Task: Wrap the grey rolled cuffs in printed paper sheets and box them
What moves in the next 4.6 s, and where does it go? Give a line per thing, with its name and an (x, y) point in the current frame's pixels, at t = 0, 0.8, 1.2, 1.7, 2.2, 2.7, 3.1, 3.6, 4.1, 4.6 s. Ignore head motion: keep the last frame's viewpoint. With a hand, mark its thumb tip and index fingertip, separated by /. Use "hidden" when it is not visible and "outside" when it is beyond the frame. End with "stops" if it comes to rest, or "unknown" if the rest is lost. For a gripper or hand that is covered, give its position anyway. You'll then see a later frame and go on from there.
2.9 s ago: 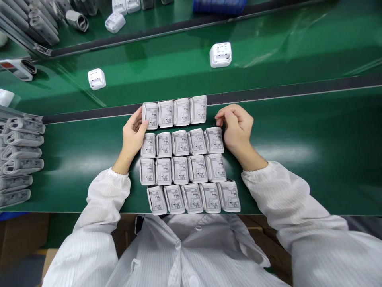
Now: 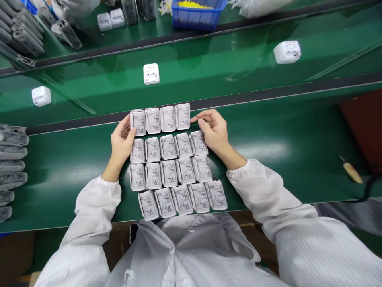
left hand: (136, 128)/(131, 113) (136, 128)/(131, 114) (136, 129)/(131, 114) (136, 129)/(131, 114) (137, 129)/(132, 114) (131, 129)/(127, 125) (131, 133)/(131, 146) (123, 133)/(133, 145) stops
right hand: (196, 120)/(197, 118) (195, 122)/(195, 120) (194, 124)/(195, 121) (194, 126)/(195, 122) (191, 126)/(191, 121) (193, 121)/(196, 128) (196, 120)/(204, 136) stops

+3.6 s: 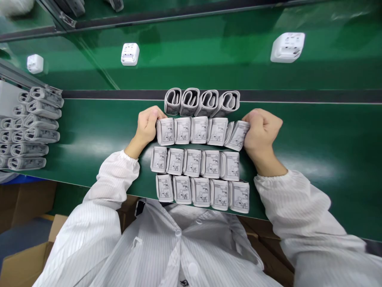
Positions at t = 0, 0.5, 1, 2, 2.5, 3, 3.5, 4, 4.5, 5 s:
grey rolled cuff: (165, 132) (164, 131) (164, 131) (160, 123) (141, 116) (55, 143) (43, 148) stops
row of four grey rolled cuffs: (208, 131) (207, 132) (207, 132) (206, 125) (205, 124) (206, 125) (207, 128) (197, 127) stops
left hand: (155, 108)/(158, 124) (154, 106)/(158, 122) (153, 106)/(158, 122) (141, 103)/(149, 118) (117, 103)/(127, 118) (67, 140)/(62, 145) (69, 144)/(58, 144) (164, 117)/(164, 115) (173, 145)/(173, 109) (173, 147)/(171, 113)
right hand: (248, 108)/(244, 128) (245, 109)/(242, 129) (244, 110)/(242, 129) (248, 110)/(253, 131) (246, 114)/(252, 130) (245, 119)/(244, 129) (243, 122)/(242, 130) (229, 119)/(237, 127) (238, 111)/(238, 122) (227, 116)/(234, 122)

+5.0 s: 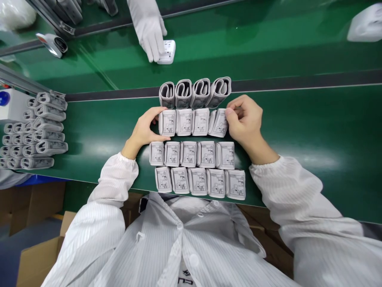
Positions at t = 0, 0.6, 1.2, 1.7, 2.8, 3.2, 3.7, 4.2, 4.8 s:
left hand: (170, 141)/(166, 109) (170, 140)/(165, 107) (169, 137)/(162, 106) (169, 135)/(162, 104) (165, 139)/(156, 103) (163, 140)/(154, 102) (162, 139)/(155, 102) (169, 134)/(161, 104) (168, 133)/(161, 104)
right hand: (220, 108)/(228, 113) (230, 110)/(227, 114) (230, 109)/(228, 115) (229, 108)/(229, 114) (229, 108)/(229, 115) (225, 108)/(229, 115) (225, 108)/(229, 115) (229, 109)/(223, 112) (228, 110)/(221, 111)

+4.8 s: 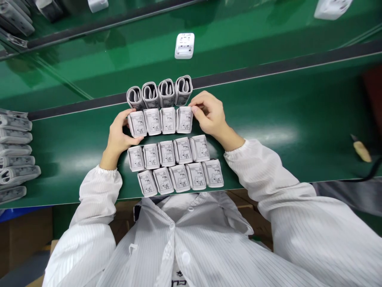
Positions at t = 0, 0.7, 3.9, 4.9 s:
row of five grey rolled cuffs: (167, 153) (167, 153) (162, 138) (165, 139)
left hand: (145, 139)/(133, 111) (145, 139)/(133, 111) (124, 131)/(123, 131) (120, 129)/(120, 129)

